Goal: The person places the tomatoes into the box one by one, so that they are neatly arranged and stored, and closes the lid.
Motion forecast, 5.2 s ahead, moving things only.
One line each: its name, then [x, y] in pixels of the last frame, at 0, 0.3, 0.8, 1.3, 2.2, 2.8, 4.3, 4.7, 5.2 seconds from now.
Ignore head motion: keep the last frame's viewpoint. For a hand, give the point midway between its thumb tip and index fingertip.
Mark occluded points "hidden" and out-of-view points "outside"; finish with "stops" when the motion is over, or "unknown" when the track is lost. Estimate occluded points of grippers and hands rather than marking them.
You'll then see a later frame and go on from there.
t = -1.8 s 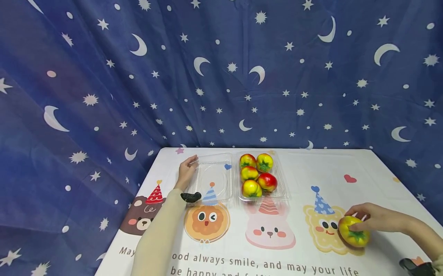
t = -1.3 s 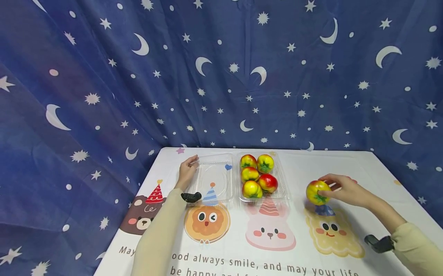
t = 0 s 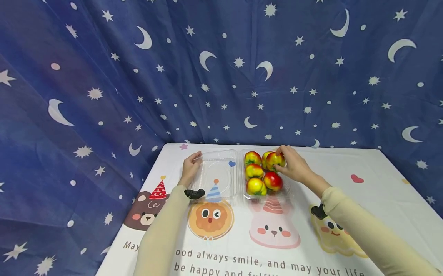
yellow-red tomato: [276, 162] [276, 162] [277, 164] [273, 171] stops
left hand: [200, 155] [201, 155] [201, 155] [200, 155] [201, 155] [201, 155] [200, 148] [201, 143] [203, 141]
right hand: [275, 161] [277, 166] [273, 179] [275, 184] [279, 184] [281, 184] [290, 179] stops

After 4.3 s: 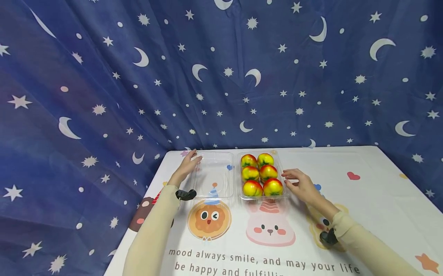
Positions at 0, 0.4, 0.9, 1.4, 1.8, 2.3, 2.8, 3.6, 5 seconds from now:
clear plastic clamshell box lid: [215, 176] [214, 174] [214, 172] [215, 171] [216, 168] [219, 165] [223, 163] [226, 162] [234, 161]
left hand: [198, 153] [198, 148] [199, 146] [200, 140] [205, 135] [211, 131] [219, 126] [226, 123] [236, 121]

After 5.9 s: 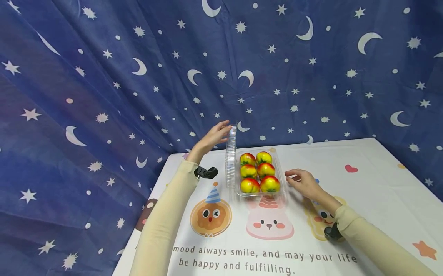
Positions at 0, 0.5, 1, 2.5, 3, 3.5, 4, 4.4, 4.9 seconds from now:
clear plastic clamshell box lid: [232, 158] [234, 158] [238, 157] [246, 155] [250, 156] [253, 157] [254, 159] [256, 160] [257, 162]
left hand: [230, 124] [232, 126] [236, 126] [246, 129] [250, 130] [254, 132] unknown

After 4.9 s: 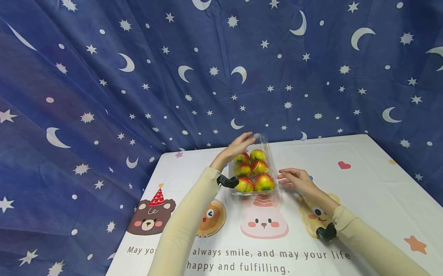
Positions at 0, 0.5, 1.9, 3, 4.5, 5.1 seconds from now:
left hand: [254, 136] [254, 137] [255, 139] [256, 141] [256, 145] [255, 146]

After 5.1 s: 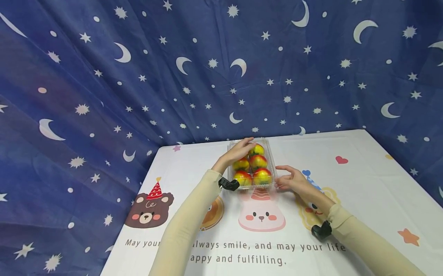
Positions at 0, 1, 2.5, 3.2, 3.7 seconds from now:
left hand: [254, 141] [259, 153] [260, 157] stops
right hand: [276, 174] [275, 174] [270, 148] [265, 141] [264, 143]

